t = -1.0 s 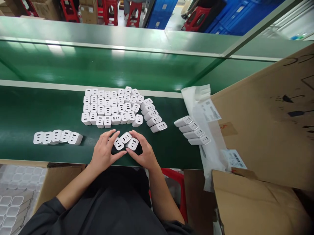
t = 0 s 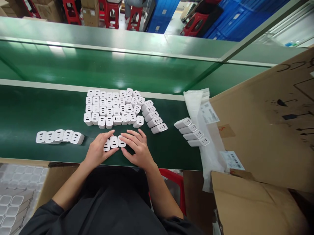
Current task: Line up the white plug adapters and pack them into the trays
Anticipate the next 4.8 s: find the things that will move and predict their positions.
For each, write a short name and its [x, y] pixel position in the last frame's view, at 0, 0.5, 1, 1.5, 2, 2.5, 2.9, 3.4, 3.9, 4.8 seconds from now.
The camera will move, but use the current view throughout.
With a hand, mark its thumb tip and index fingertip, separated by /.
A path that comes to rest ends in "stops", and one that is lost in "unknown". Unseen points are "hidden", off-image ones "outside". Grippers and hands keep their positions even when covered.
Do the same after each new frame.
white plug adapter: [114, 142] hidden hidden hidden [114, 142] [113, 143] [123, 138] [123, 143] [119, 142] [119, 142]
white plug adapter: [122, 141] [121, 143] [122, 145] [126, 147] [127, 146] [129, 145] [130, 144] [131, 142] [128, 142] [128, 142]
white plug adapter: [136, 141] [134, 141] [130, 145] [133, 149] [132, 150] [132, 150] [137, 149] [139, 141] [136, 142] [136, 142]
white plug adapter: [159, 129] [159, 129] [159, 129] [159, 129] [159, 129] [159, 129] [159, 129] [159, 129] [161, 127] [145, 142]
left hand: [116, 146]/[114, 131] [124, 148]/[123, 136] [123, 149]/[124, 137] [130, 156]/[131, 143] [134, 154]/[138, 152] [133, 158]/[136, 153] [134, 155]/[138, 154] [120, 149]/[131, 145] [107, 150]/[106, 135] [103, 145]/[111, 141]
right hand: [123, 146]/[118, 138] [136, 145]/[135, 133] [128, 152]/[128, 137] [139, 151]/[138, 139] [117, 138]/[106, 139] [116, 141]/[110, 141] [126, 135]/[121, 136] [138, 142]/[139, 136] [157, 130]/[164, 122] [144, 147]/[140, 135]

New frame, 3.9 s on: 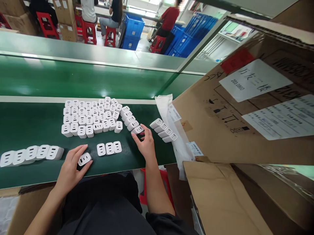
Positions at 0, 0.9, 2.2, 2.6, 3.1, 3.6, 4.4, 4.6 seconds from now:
white plug adapter: [85, 159] [85, 154] [94, 149] stops
white plug adapter: [138, 131] [125, 146] [123, 143] [123, 143] [123, 143] [123, 143] [122, 144] [123, 146]
white plug adapter: [130, 120] [130, 120] [131, 134] [130, 134] [130, 134] [129, 134] [129, 142] [130, 145]
white plug adapter: [133, 125] [133, 125] [140, 136] [142, 135] [142, 137] [136, 134] [135, 143] [136, 145]
left hand: [89, 160]/[86, 145] [85, 156]/[92, 150] [99, 155]/[97, 137] [99, 155]/[96, 137] [99, 155]/[97, 137] stops
right hand: [134, 133]/[140, 125] [125, 151]/[120, 140] [134, 140]/[138, 125] [140, 139]/[139, 129] [144, 139]/[142, 124] [131, 140]/[132, 126] [125, 151]/[121, 138] [124, 153]/[120, 141]

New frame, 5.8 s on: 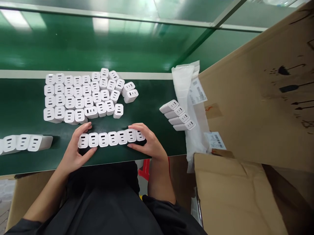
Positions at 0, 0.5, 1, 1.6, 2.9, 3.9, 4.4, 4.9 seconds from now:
white plug adapter: [83, 140] [84, 140] [83, 140] [80, 143] [80, 143] [79, 143] [113, 116] [147, 118]
white plug adapter: [93, 140] [93, 140] [94, 140] [94, 140] [94, 140] [94, 140] [122, 121] [157, 124]
white plug adapter: [113, 138] [113, 139] [113, 138] [113, 138] [114, 124] [146, 106] stops
white plug adapter: [122, 137] [123, 137] [122, 137] [120, 136] [122, 125] [155, 112] stops
white plug adapter: [131, 135] [132, 136] [131, 138] [128, 136] [127, 126] [162, 117] stops
left hand: [96, 146]/[89, 124] [96, 147]/[89, 124] [95, 149]/[88, 125] [94, 149]/[87, 127] [92, 149]/[84, 126] [86, 151]/[78, 127] [79, 151]/[68, 129] [90, 148]/[85, 128]
right hand: [128, 143]/[128, 128] [128, 144]/[129, 129] [124, 143]/[121, 129] [120, 142]/[116, 128] [111, 132]/[114, 116] [87, 151]/[85, 131] [111, 128]/[117, 110] [145, 125]/[152, 113]

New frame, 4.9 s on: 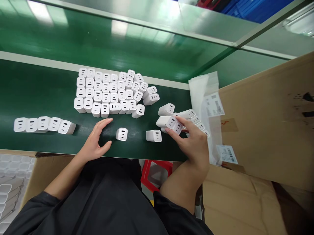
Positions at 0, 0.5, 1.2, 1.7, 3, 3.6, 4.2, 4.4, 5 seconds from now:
white plug adapter: [166, 121] [159, 122] stops
white plug adapter: [176, 128] [169, 126] [112, 136] [99, 133] [85, 132] [89, 134] stops
white plug adapter: [122, 134] [122, 134] [104, 136] [87, 133] [83, 131] stops
bunch of three white plug adapters: [32, 125] [32, 125] [32, 125] [32, 125] [2, 152] [6, 195] outside outside hidden
pair of white plug adapters: [61, 126] [61, 126] [61, 126] [59, 126] [71, 128] stops
left hand: [111, 140]/[112, 120] [118, 142]/[119, 121] [112, 144]/[116, 128] [74, 144]/[69, 136] outside/[5, 130] outside outside outside [27, 182]/[24, 174]
right hand: [166, 127]/[173, 117] [173, 133]/[175, 123] [118, 144]/[115, 126] [91, 142]/[88, 121] [62, 147]/[48, 134] [16, 187]/outside [21, 208]/[24, 211] [10, 211]/[9, 223] [63, 139]/[51, 125]

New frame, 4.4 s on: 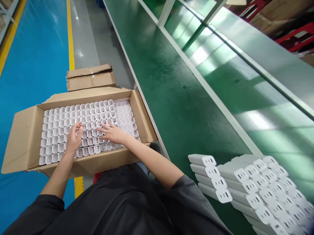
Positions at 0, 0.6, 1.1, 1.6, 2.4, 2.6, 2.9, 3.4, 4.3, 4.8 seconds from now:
white plug adapter: [217, 193] [217, 193] [218, 188] [207, 176] [154, 153] [146, 148] hidden hidden hidden hidden
white plug adapter: [212, 181] [212, 181] [211, 175] [210, 167] [154, 144] [144, 140] hidden hidden hidden hidden
pair of white plug adapters: [206, 166] [206, 166] [214, 162] [225, 158] [156, 130] [141, 127] hidden hidden hidden hidden
left hand: [82, 128]/[82, 122] [142, 146]/[148, 142] [226, 202]/[238, 190] [259, 159]/[240, 165] [155, 121]/[165, 128] [133, 121]/[139, 123] [99, 120]/[98, 115] [99, 120]/[98, 113] [113, 140]/[115, 134] [136, 141]/[143, 138]
right hand: [109, 136]/[102, 139] [237, 190]/[260, 180] [220, 196]/[247, 189] [243, 205]/[302, 210] [168, 149]/[168, 133] [153, 142]/[146, 127] [137, 134]/[126, 138] [113, 143]/[106, 147] [128, 138]/[124, 133] [159, 150]/[153, 141]

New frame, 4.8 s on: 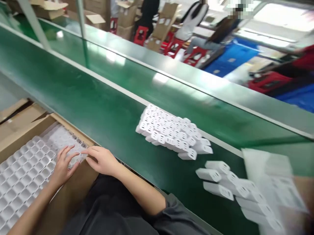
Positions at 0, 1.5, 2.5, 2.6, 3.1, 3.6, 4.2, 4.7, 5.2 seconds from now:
white plug adapter: hidden [150, 125] hidden hidden [147, 129] [152, 137] hidden hidden hidden
white plug adapter: hidden [157, 128] [154, 131] [152, 132] [147, 135] [157, 132] [157, 136] stops
white plug adapter: hidden [161, 139] [161, 139] [161, 139] [161, 139] [161, 139] [161, 139] [163, 139] [172, 143]
white plug adapter: hidden [171, 140] [171, 140] [171, 140] [171, 140] [171, 140] [172, 142] [171, 142] [178, 143]
left hand: [79, 160]/[81, 153] [150, 132]/[158, 117] [149, 135]/[153, 132] [147, 135]/[152, 134] [146, 139]/[152, 127] [149, 140]/[164, 129] [159, 143]/[169, 131] [164, 143]/[167, 134] [161, 143]/[166, 133]
right hand: [89, 156]/[82, 152] [165, 148]/[168, 139] [164, 148]/[166, 141] [164, 148]/[167, 141] [165, 148]/[167, 141] [169, 148]/[170, 140] [178, 150]/[179, 143] [172, 150]/[170, 142] [184, 153]/[184, 140]

